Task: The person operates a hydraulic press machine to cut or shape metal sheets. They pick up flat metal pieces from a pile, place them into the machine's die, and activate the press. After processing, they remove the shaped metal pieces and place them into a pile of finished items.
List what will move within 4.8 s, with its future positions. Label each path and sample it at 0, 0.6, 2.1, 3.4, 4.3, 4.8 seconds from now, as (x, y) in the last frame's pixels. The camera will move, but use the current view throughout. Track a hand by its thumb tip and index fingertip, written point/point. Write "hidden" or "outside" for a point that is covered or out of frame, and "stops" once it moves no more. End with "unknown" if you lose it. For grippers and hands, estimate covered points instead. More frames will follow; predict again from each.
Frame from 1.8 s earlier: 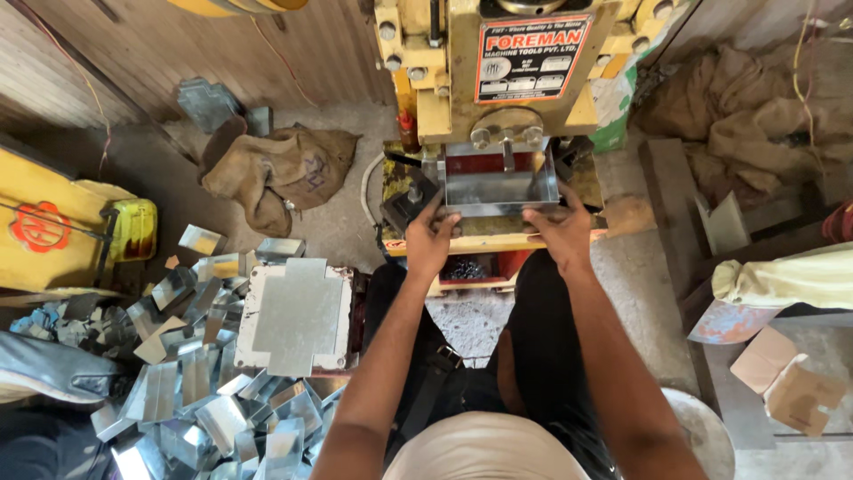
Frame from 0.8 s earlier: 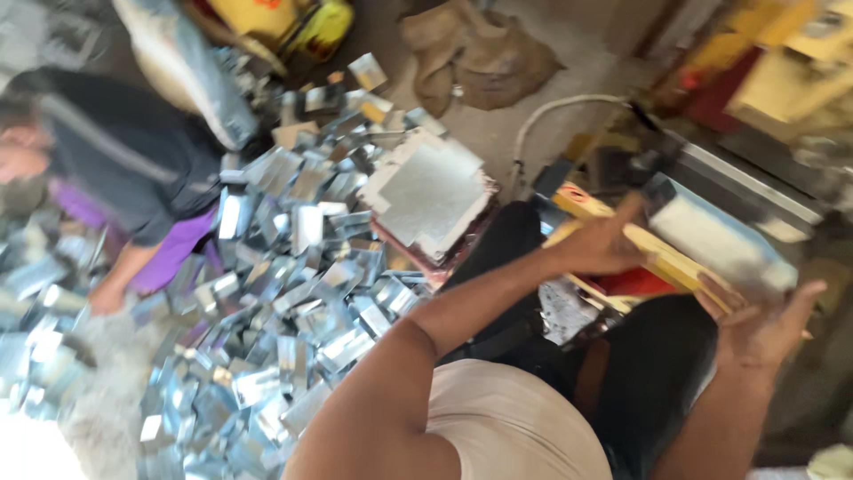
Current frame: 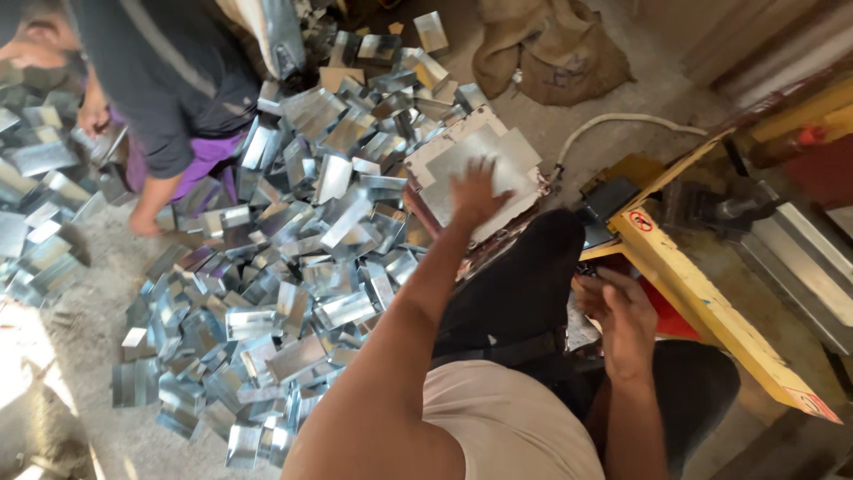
notched metal sheet: (477, 171) (490, 179) (489, 185) (506, 189) (705, 339) (737, 331)
left hand: (516, 196)/(496, 158) (492, 205)/(471, 140) (446, 200)/(441, 198) (484, 178)/(446, 195) (646, 327)/(648, 305) (681, 313)/(692, 297)
right hand: (609, 290)/(600, 273) (653, 353)/(645, 340) (629, 347)/(617, 335) (624, 353)/(612, 339) (749, 423)/(754, 402) (758, 427)/(767, 402)

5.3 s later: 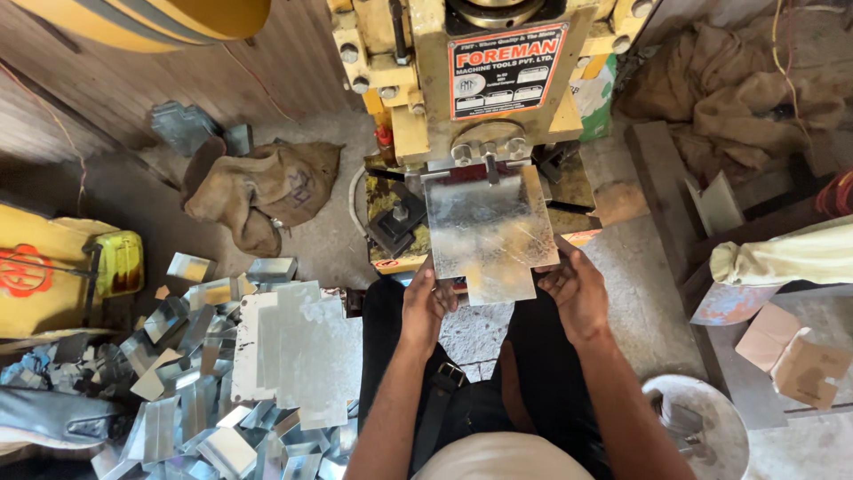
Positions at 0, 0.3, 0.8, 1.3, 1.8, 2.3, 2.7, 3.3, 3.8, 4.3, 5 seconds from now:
notched metal sheet: (489, 232) (494, 206) (509, 218) (509, 251) (494, 230) (492, 224) (492, 221) (487, 214) (490, 193) (527, 255) (485, 195)
left hand: (428, 269)/(446, 255) (411, 267)/(438, 250) (463, 290)/(485, 261) (470, 259)/(463, 240) (443, 276)/(448, 272) (417, 264)/(446, 268) (430, 263)/(471, 274) (450, 261)/(452, 250) (494, 277)/(496, 273) (481, 258)/(486, 279) (443, 235)/(428, 209)
right hand: (578, 254)/(553, 240) (603, 228)/(564, 219) (534, 306)/(519, 284) (609, 267)/(604, 249) (569, 257)/(547, 253) (582, 240)/(546, 241) (549, 222)/(535, 217) (509, 255)/(504, 255) (523, 250)/(514, 251) (585, 245)/(541, 240) (519, 225)/(540, 188)

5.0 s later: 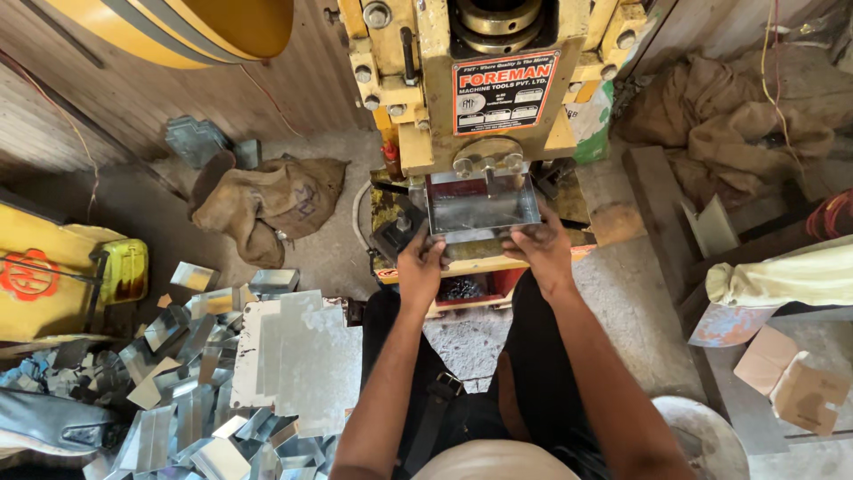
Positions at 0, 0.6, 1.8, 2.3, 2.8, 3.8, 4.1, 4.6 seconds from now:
notched metal sheet: (482, 207) (482, 202) (222, 250) stops
notched metal sheet: (308, 361) (308, 361) (307, 357) (313, 297) (376, 266) (482, 242) (484, 240) (482, 210)
left hand: (443, 245)/(429, 219) (459, 231)/(424, 203) (321, 415)/(328, 415) (298, 342)/(301, 344) (325, 334)/(319, 321) (430, 263)/(439, 261) (416, 257)/(434, 263) (404, 257)/(437, 245)
right hand: (516, 236)/(537, 201) (515, 218)/(538, 194) (353, 376)/(343, 373) (459, 323)/(448, 318) (481, 341)/(456, 334) (536, 261)/(543, 236) (560, 246)/(541, 235) (580, 205)/(547, 210)

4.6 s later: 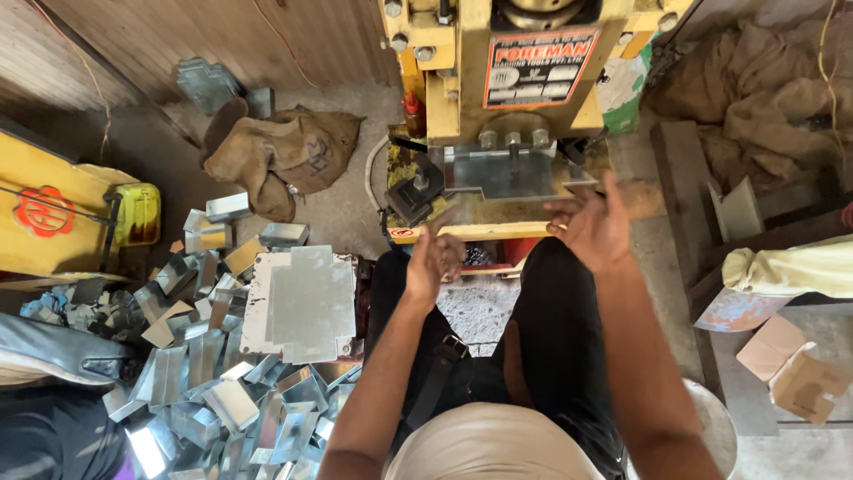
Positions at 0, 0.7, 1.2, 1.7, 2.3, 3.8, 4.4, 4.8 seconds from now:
notched metal sheet: (504, 180) (500, 213) (508, 203) (513, 196) (514, 191) (538, 237) (507, 166) (511, 165)
left hand: (420, 225)/(453, 214) (464, 232)/(462, 222) (456, 251)/(459, 237) (428, 229)/(458, 230) (471, 229)/(478, 220) (455, 212)/(489, 216) (463, 205)/(447, 176) (466, 202)/(436, 188)
right hand: (607, 182)/(572, 185) (585, 260)/(585, 245) (572, 242)/(569, 220) (608, 214)/(569, 208) (546, 230)/(543, 218) (596, 215)/(574, 197) (537, 199)/(565, 161) (539, 198)/(572, 162)

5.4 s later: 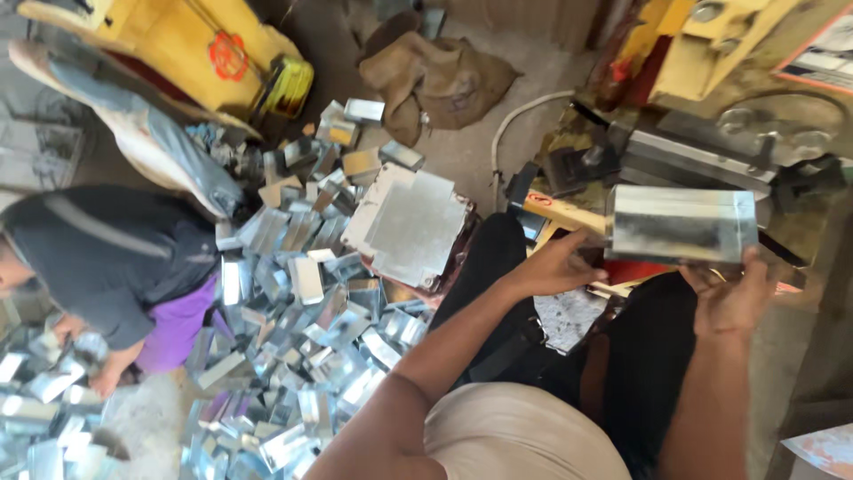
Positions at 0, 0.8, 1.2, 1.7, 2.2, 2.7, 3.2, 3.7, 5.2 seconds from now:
notched metal sheet: (413, 224) (413, 224) (417, 204) (425, 210) (411, 207) (412, 204) (425, 217) (430, 227) (504, 163)
left hand: (595, 271)/(592, 236) (445, 226)/(419, 193) (450, 214)/(403, 186) (471, 238)/(437, 198) (432, 224)/(424, 206) (406, 232)/(404, 232) (401, 225)/(394, 234) (419, 228)/(406, 236) (445, 193)/(434, 180)
right hand: (751, 256)/(743, 242) (529, 283)/(513, 272) (571, 279)/(554, 270) (569, 280)/(550, 272) (576, 281)/(556, 271) (569, 285)/(548, 276) (571, 285)/(550, 278) (573, 285)/(553, 278) (624, 298)/(583, 283)

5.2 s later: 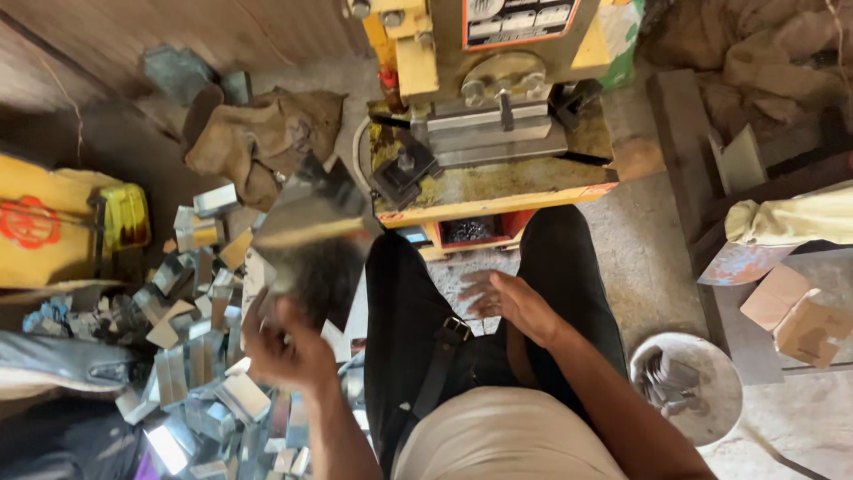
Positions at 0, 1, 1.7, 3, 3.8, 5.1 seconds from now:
notched metal sheet: (315, 244) (493, 201) (496, 188) (495, 185) (499, 166) (496, 142)
left hand: (281, 300)/(265, 294) (438, 239)/(449, 239) (414, 217)/(444, 232) (448, 232)/(454, 233) (416, 217)/(456, 221) (490, 225)/(495, 216)
right hand: (496, 277)/(465, 281) (556, 232)/(559, 201) (593, 186)/(563, 188) (558, 220)/(563, 191) (587, 153)/(551, 155) (531, 210)/(523, 208)

